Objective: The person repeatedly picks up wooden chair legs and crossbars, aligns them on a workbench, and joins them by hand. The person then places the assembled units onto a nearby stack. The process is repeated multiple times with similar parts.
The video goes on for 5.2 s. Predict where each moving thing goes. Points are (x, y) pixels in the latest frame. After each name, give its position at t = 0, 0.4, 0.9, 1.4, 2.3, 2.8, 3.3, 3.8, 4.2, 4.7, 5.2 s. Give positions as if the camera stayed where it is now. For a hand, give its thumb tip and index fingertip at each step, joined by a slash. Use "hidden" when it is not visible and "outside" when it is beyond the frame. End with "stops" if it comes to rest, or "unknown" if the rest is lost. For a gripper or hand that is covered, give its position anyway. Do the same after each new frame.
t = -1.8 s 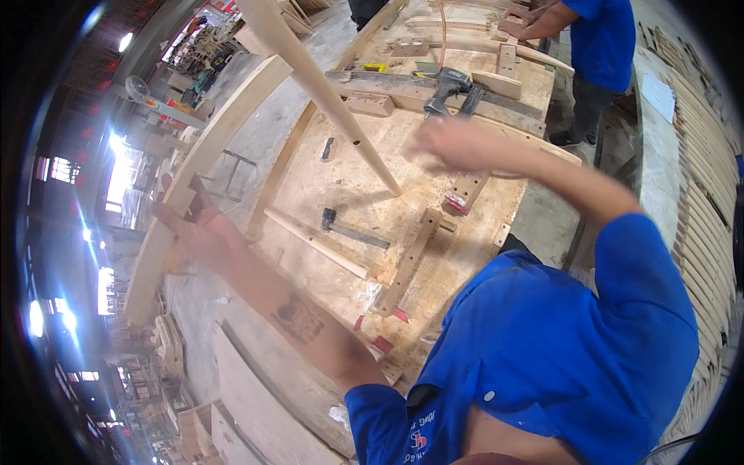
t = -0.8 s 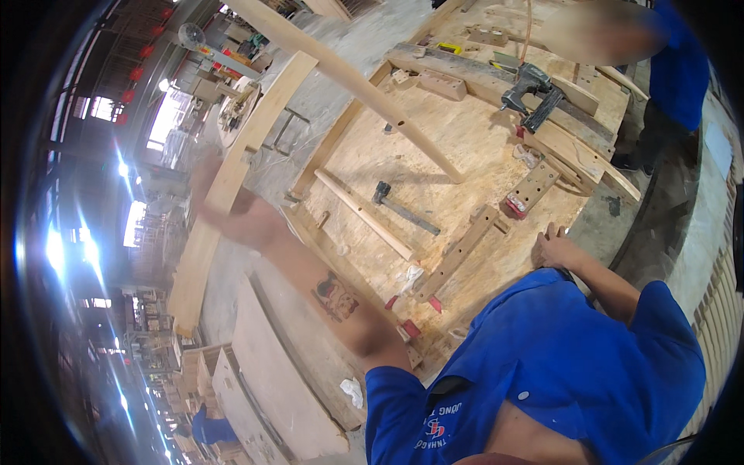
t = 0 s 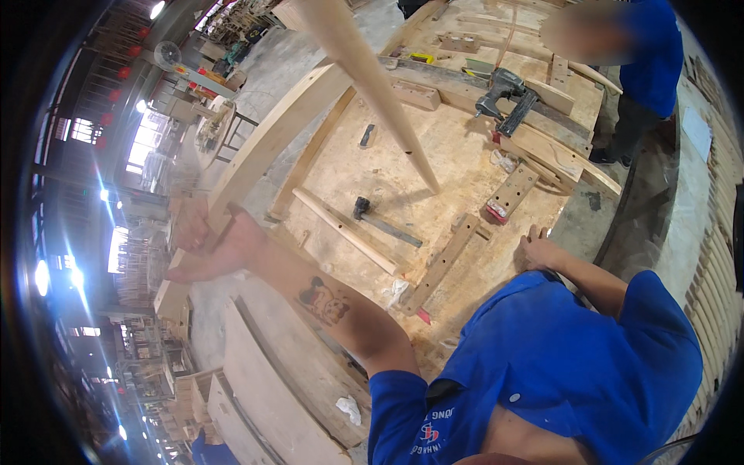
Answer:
curved wooden crossbar: (230, 186) (276, 161) (344, 177) (370, 172) (294, 144) (306, 180) (362, 287) (318, 295) (312, 273) (290, 250) (284, 248)
long tapered wooden chair leg: (363, 70) (460, 70) (586, 175) (605, 194) (450, 73) (484, 86) (585, 177) (550, 164) (533, 133) (523, 161) (498, 168)
left hand: (162, 279)/(193, 248) (165, 272)/(200, 234) (165, 239)/(212, 224) (164, 235)/(218, 212) (163, 263)/(190, 226) (171, 302)/(200, 260) (197, 386)/(212, 341) (203, 409)/(237, 357) (207, 389)/(212, 339) (164, 347)/(193, 305) (146, 340)/(183, 304)
right hand: (529, 270)/(525, 236) (527, 267)/(526, 236) (526, 266)/(525, 237) (526, 265)/(523, 237) (526, 268)/(523, 235) (514, 238)/(505, 223) (598, 146)/(511, 160) (628, 147)/(589, 91) (567, 84)/(564, 72) (558, 104)/(564, 93) (552, 103)/(556, 90)

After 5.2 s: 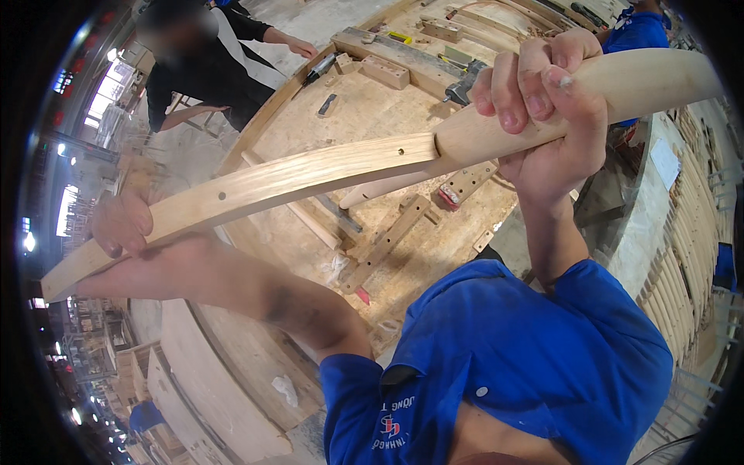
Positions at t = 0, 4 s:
long tapered wooden chair leg: (488, 130) (367, 119)
right hand: (561, 77)/(565, 68) outside

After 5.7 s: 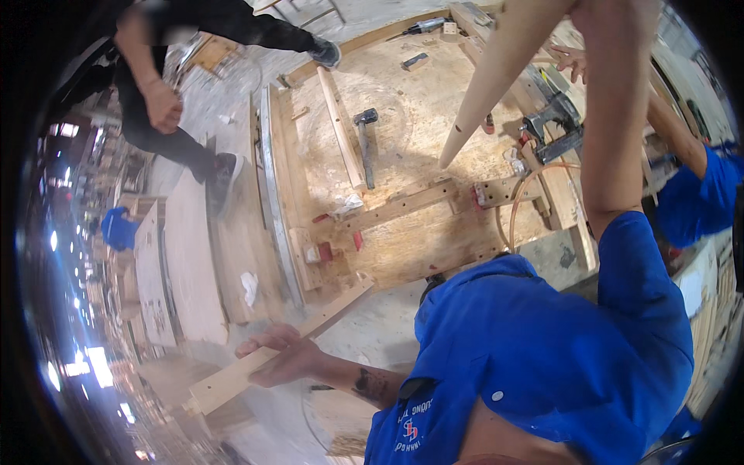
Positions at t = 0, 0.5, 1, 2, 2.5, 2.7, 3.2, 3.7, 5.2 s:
curved wooden crossbar: (285, 343) (411, 340) (410, 275) (410, 280) hidden hidden hidden hidden (464, 233)
long tapered wooden chair leg: hidden hidden (561, 48) (334, 192) outside outside outside (328, 449) (636, 144)
left hand: (243, 377)/(251, 343) (362, 386)/(354, 362) (372, 296)/(382, 286) (424, 355)/(426, 352) (456, 399)/(460, 395) (457, 398)/(463, 396) (456, 398)/(461, 395) (450, 388)/(452, 387) (482, 258)/(460, 212)

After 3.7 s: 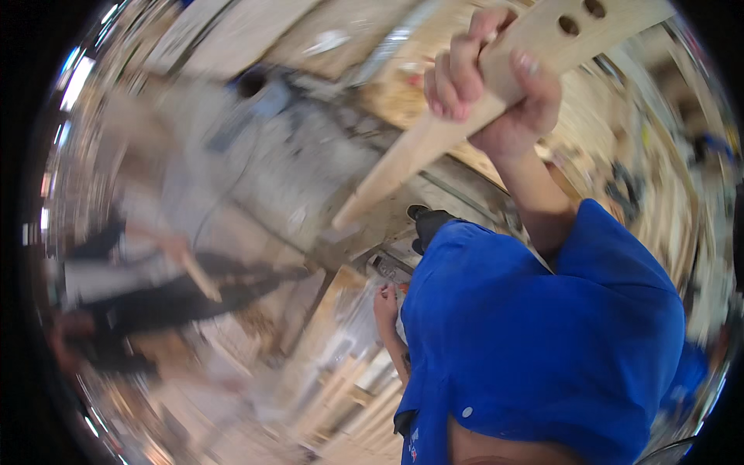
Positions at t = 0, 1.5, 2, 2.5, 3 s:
curved wooden crossbar: hidden (610, 135) (572, 132) (589, 134) (578, 143)
long tapered wooden chair leg: (488, 87) (681, 239) (681, 237) (662, 201) (658, 187)
left hand: (395, 280)/(391, 283) (607, 158)/(600, 133) (557, 71)/(569, 83) (573, 84)/(568, 81) (582, 125)/(554, 99)
right hand: (566, 87)/(495, 43) (709, 276)/(712, 254) (709, 267)/(713, 245) (708, 229)/(702, 216) (715, 203)/(712, 183)

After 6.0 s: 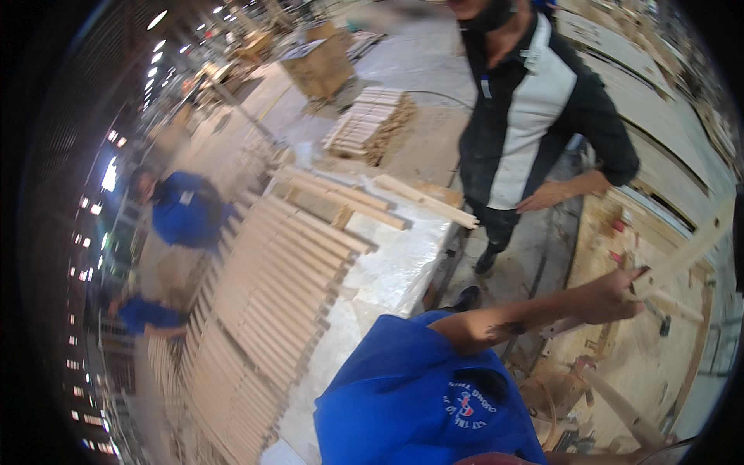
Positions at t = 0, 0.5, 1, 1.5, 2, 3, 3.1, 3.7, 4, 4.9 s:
curved wooden crossbar: (645, 282) (638, 290) (636, 288) (637, 288) (635, 287) (637, 288) (638, 289) (639, 293) (642, 289) (639, 298)
long tapered wooden chair leg: hidden hidden (648, 408) (648, 413) (650, 412) (652, 414) (653, 415) (659, 416) (658, 416) (652, 427)
left hand: (640, 307)/(654, 280) (637, 311)/(653, 287) (638, 310)/(655, 282) (638, 311)/(653, 284) (638, 309)/(653, 283) (640, 310)/(655, 280) (641, 310)/(656, 282) (642, 314)/(657, 286) (639, 313)/(654, 288) (639, 318)/(652, 296)

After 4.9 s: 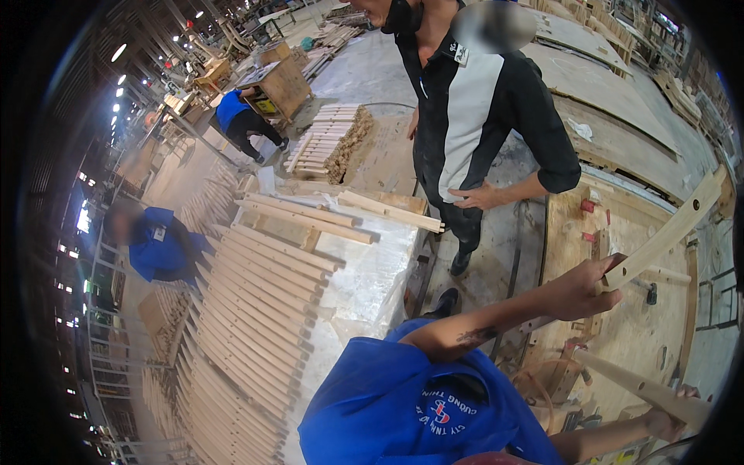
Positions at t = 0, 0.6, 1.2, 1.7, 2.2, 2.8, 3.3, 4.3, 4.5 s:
curved wooden crossbar: (616, 276) (616, 281) (616, 281) (614, 276) (613, 269) (609, 265) stops
long tapered wooden chair leg: (657, 395) (655, 389) (652, 383) (654, 382) (664, 374) (663, 366) (667, 357) (666, 357) (666, 367)
left hand: (619, 295)/(630, 270) (619, 298)/(634, 275) (618, 299)/(633, 272) (620, 296)/(634, 267) (619, 291)/(632, 259) (615, 284)/(630, 250) (611, 280)/(623, 242) stops

